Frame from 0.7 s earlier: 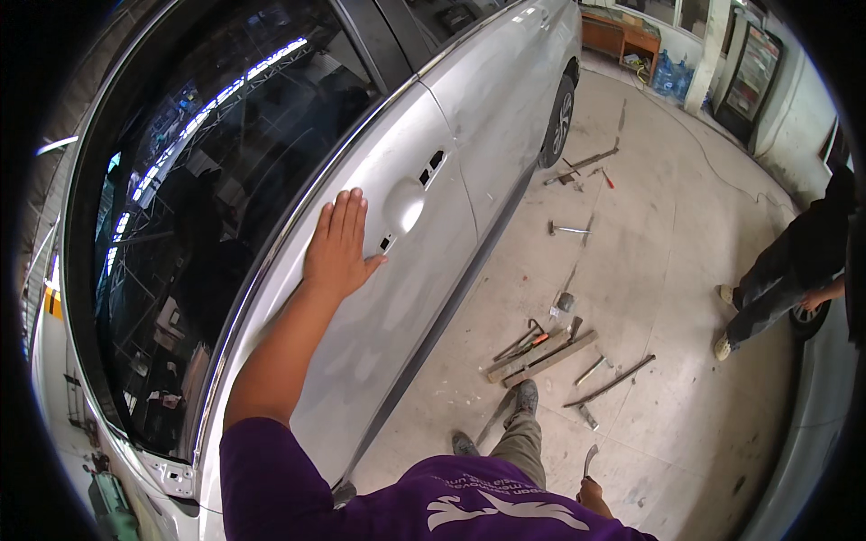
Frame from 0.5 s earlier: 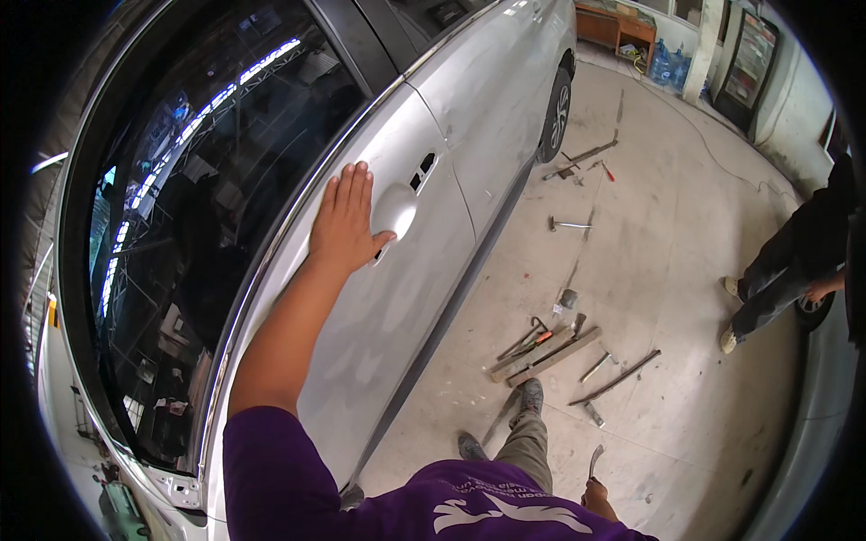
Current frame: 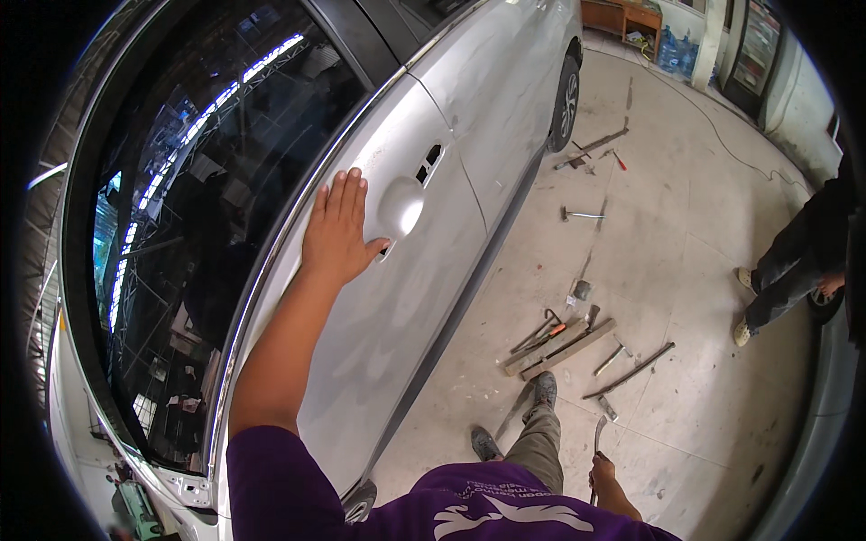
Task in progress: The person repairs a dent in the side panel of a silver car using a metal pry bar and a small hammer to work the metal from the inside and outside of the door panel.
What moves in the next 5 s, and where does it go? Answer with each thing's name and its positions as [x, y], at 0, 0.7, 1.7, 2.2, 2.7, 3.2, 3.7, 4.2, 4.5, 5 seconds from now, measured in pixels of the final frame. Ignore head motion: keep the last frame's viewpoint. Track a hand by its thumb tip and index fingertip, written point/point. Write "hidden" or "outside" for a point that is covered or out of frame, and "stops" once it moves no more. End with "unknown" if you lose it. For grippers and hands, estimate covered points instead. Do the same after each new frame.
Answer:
curved flat metal pry bar: [597, 457] [599, 470] [578, 432] [429, 270] [407, 234] [413, 233] [414, 224] [445, 188] [438, 188] [457, 183]
left hand: [385, 238]/[360, 180] [412, 193]/[389, 134] [328, 296]/[311, 233] [317, 300]/[296, 235] [320, 299]/[296, 235] unknown
right hand: [594, 458]/[596, 452] [595, 472]/[598, 466] [575, 429]/[578, 421] [433, 288]/[436, 268] [407, 249]/[408, 229] [413, 244]/[416, 224] [413, 236]/[415, 215] [439, 198]/[445, 183] [431, 201]/[436, 185] [445, 189]/[451, 173]

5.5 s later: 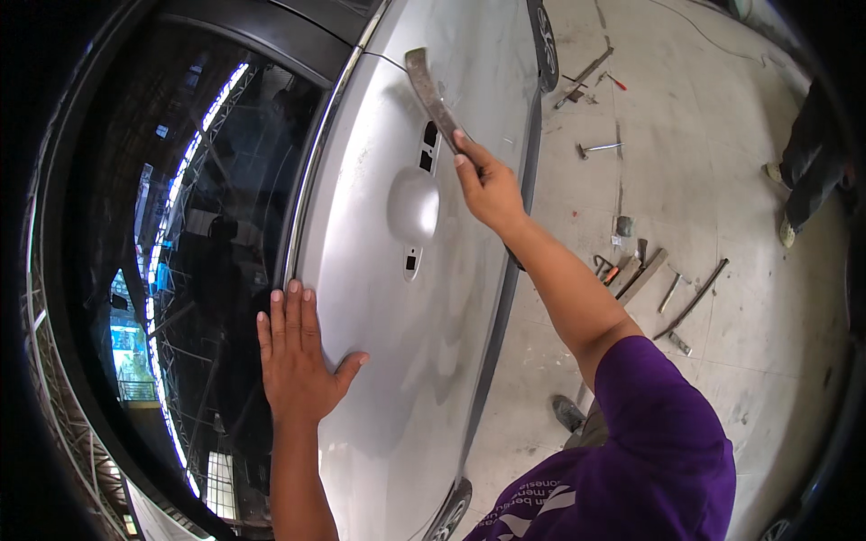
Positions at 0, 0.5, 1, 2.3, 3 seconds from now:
curved flat metal pry bar: [459, 147] [458, 134] [458, 145] [549, 237] [693, 531]
right hand: [457, 160]/[456, 143] [457, 142]/[455, 124] [459, 154]/[459, 137] [547, 240]/[550, 224] [682, 537]/[682, 539]

